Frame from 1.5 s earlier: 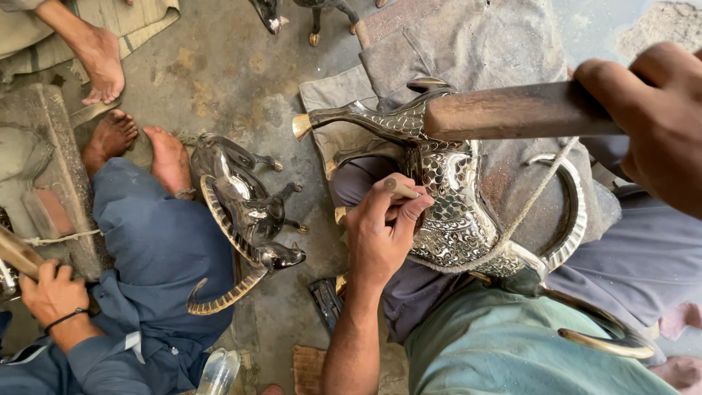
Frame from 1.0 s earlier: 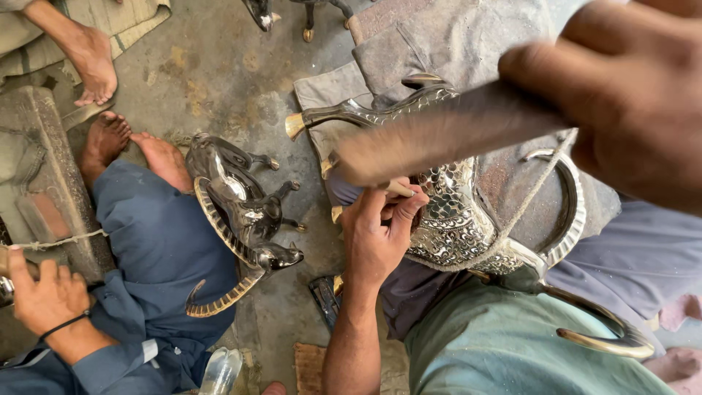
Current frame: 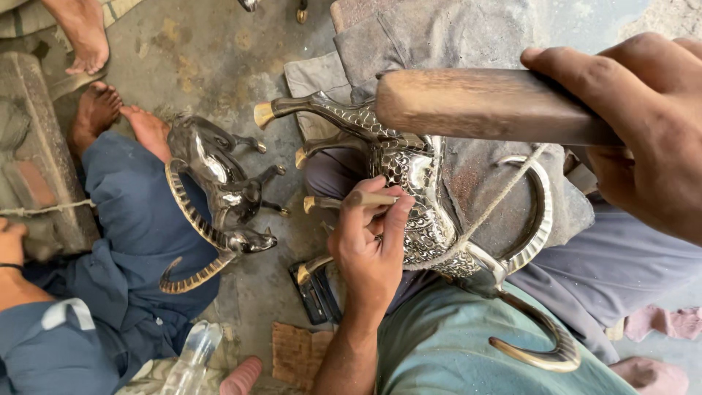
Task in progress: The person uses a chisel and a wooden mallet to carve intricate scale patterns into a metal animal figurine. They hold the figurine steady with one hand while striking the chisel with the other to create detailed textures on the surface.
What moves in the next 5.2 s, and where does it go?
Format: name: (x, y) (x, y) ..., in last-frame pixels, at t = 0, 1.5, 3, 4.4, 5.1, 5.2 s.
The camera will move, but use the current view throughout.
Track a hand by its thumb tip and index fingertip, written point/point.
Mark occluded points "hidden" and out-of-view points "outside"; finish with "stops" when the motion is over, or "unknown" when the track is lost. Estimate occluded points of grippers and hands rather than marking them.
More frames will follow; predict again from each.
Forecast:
flat wooden mallet: (499, 106) (493, 104) (496, 137) (527, 122) (490, 148) (546, 91)
small metal chisel: (375, 200) (396, 187) (416, 188) (410, 186) (416, 192) (416, 189)
left hand: (406, 201)/(386, 181) (417, 190)/(398, 181) (423, 197)/(414, 170) (420, 197)/(409, 175) (424, 201)/(414, 181) (424, 201)/(416, 180)
right hand: (586, 130)/(545, 59) (571, 142)/(548, 69) (572, 142)/(549, 76) (568, 167)/(546, 110) (555, 159)/(538, 100) (560, 150)/(553, 100)

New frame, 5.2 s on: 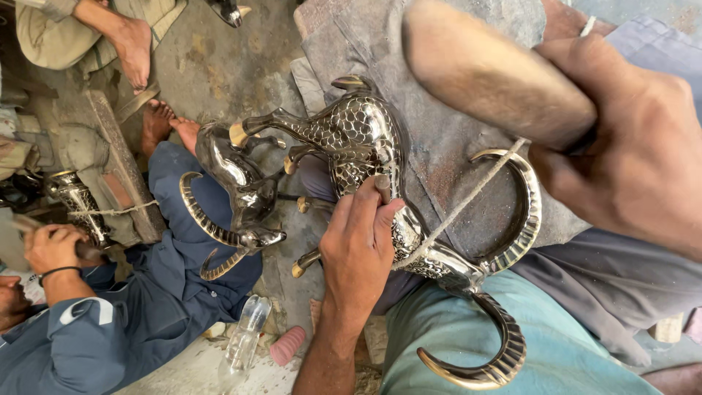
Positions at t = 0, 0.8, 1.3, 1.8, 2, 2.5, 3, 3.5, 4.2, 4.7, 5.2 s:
flat wooden mallet: (502, 77) (539, 83) (482, 167) outside outside outside (550, 102) (364, 170) (361, 170) (367, 184) (394, 172)
small metal chisel: (384, 190) (391, 190) (337, 206) (285, 222) (298, 235) (316, 213) (358, 186) hidden hidden hidden hidden
left hand: (395, 201)/(381, 182) (381, 211)/(385, 178) (389, 207)/(389, 175) (318, 225)/(301, 218) (316, 231)/(302, 221) (338, 216)/(315, 197) (377, 188)/(361, 177) (384, 187)/(385, 170) (389, 193)/(382, 173) (385, 202)/(385, 184) (394, 190)/(389, 180)
right hand: (530, 141)/(508, 87) (538, 162)/(526, 100) (558, 174)/(538, 117) (649, 216)/(694, 208) (688, 225)/outside (682, 209)/outside (569, 195)/(607, 114) (483, 171)/(445, 110) (467, 149)/(441, 102) (494, 153)/(468, 121) (510, 166)/(505, 136)

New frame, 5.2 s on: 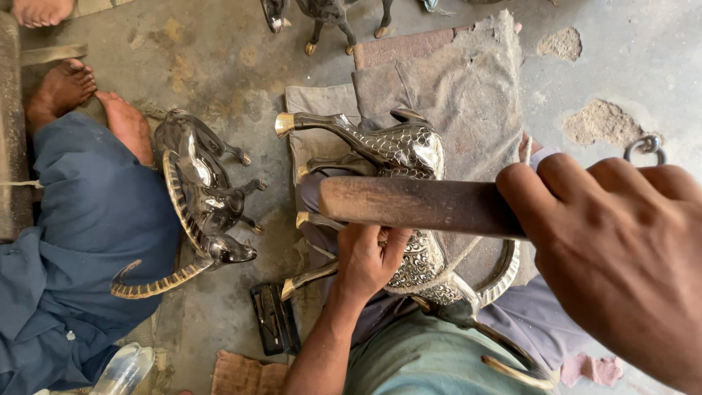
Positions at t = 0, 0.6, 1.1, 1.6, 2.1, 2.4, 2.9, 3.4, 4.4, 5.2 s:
flat wooden mallet: (428, 204) (457, 153) (388, 197) (418, 195) (429, 191) (433, 216) (505, 151) (439, 141) (444, 171) (441, 190)
small metal chisel: hidden (383, 215) hidden hidden hidden hidden (364, 211) (378, 214) (385, 215) (374, 218)
left hand: (412, 222)/(402, 214) (403, 217)/(395, 216) (398, 226)/(389, 218) (403, 220)/(395, 215) (406, 223)/(397, 215) (403, 225)/(392, 253) (391, 216)/(369, 200) (397, 215)/(387, 210) (401, 217)/(396, 215) (403, 221)/(390, 213)
right hand: (537, 212)/(533, 192) (539, 166)/(542, 143) (507, 182)/(491, 151) (518, 186)/(501, 159) (524, 188)/(505, 158) (540, 219)/(527, 198) (577, 190)/(548, 118) (542, 164)/(473, 109) (532, 153)/(482, 117) (528, 158)/(474, 133)

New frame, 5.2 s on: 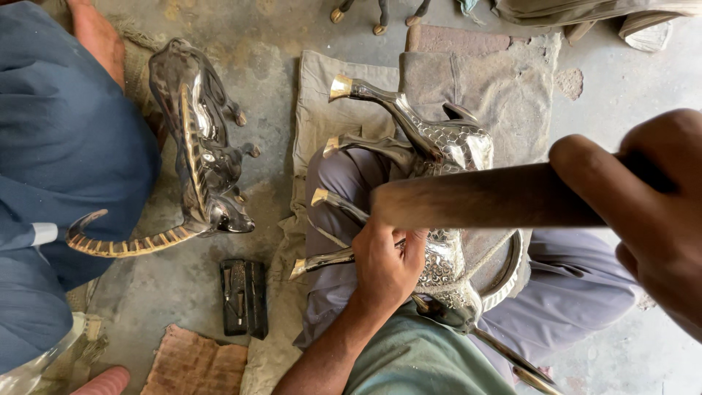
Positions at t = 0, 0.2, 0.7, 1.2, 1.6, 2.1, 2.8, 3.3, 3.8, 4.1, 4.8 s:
flat wooden mallet: (494, 197) (484, 203) (524, 171) (385, 223) (390, 207) (447, 180) (398, 190) (536, 196) (579, 243) (559, 257) (512, 237)
small metal chisel: (397, 212) (394, 212) (387, 213) hidden hidden hidden hidden (403, 189) (454, 201) (452, 209) (432, 195)
left hand: (425, 219)/(412, 209) (433, 219)/(420, 215) (416, 214)/(399, 210) (419, 226)/(412, 219) (419, 225)/(415, 213) (420, 216)/(405, 207) (415, 214)/(402, 215) (420, 208)/(409, 186) (431, 203)/(462, 191) (420, 199)/(462, 202) (439, 215)/(442, 188)
right hand: (597, 185)/(547, 148) (597, 204)/(561, 152) (590, 175)/(579, 149) (503, 191)/(472, 151) (510, 175)/(465, 136) (519, 171)/(507, 145) (522, 186)/(501, 142) (517, 258)/(546, 256) (525, 281)/(555, 271) (529, 277)/(567, 270) (500, 285)/(536, 248)

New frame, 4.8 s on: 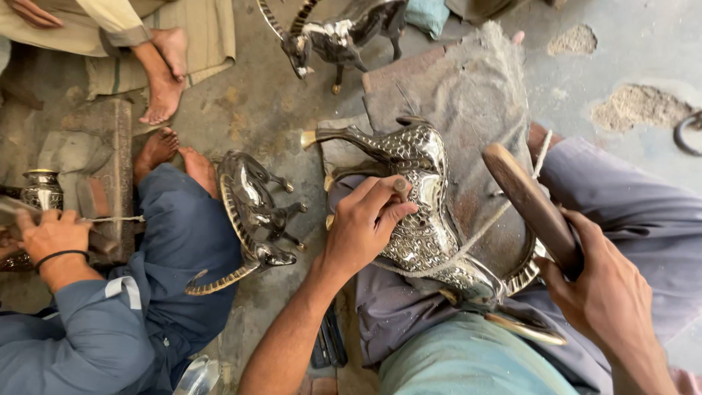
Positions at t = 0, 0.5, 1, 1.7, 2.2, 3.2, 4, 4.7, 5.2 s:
flat wooden mallet: (537, 211) (545, 234) (581, 206) (538, 233) (525, 240) (499, 190) (455, 176) (464, 184) (474, 192)
small metal chisel: (400, 192) (438, 198) (446, 205) (445, 213) (444, 218) (401, 206) (398, 215) (401, 218) (414, 215)
left hand: (415, 206)/(405, 184) (435, 215)/(442, 185) (430, 221)/(445, 197) (423, 224)/(446, 200) (430, 227)/(452, 201) (418, 217)/(402, 196) (416, 220)/(404, 217) (416, 223)/(406, 214) (420, 222)/(411, 209)
right hand: (544, 263)/(570, 214) (563, 252)/(547, 201) (571, 261)/(581, 208) (561, 268)/(576, 221) (567, 272)/(580, 236) (566, 212)/(547, 174) (540, 171)/(489, 122) (554, 189)/(510, 144) (565, 192)/(519, 151)

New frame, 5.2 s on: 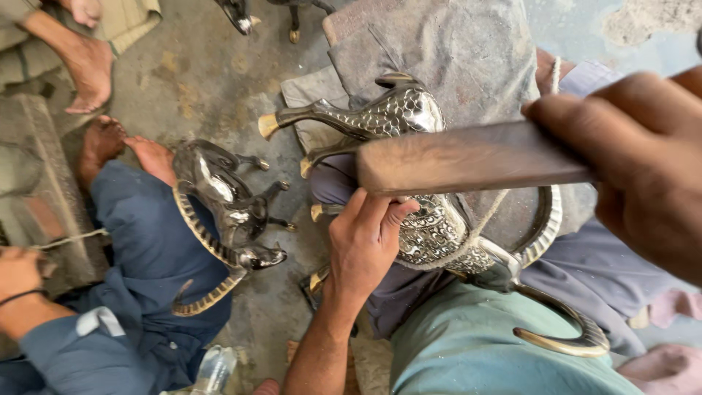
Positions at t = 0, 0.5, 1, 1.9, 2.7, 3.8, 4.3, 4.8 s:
flat wooden mallet: (477, 159) (506, 131) (492, 103) (456, 130) (494, 132) (510, 135) (518, 137) hidden
small metal chisel: (407, 193) (424, 189) (386, 194) (398, 206) (397, 201) (411, 188) (371, 187) (446, 193)
left hand: (414, 201)/(402, 187) (428, 205)/(415, 175) (408, 201)/(395, 197) (415, 207)/(404, 210) (416, 208)/(400, 199) (425, 207)/(401, 186) (405, 198)/(388, 184) (421, 210)/(425, 180)
right hand: (592, 148)/(534, 102) (593, 125)/(549, 96) (587, 97)/(544, 70) (569, 108)/(530, 82) (554, 108)/(519, 84) unknown

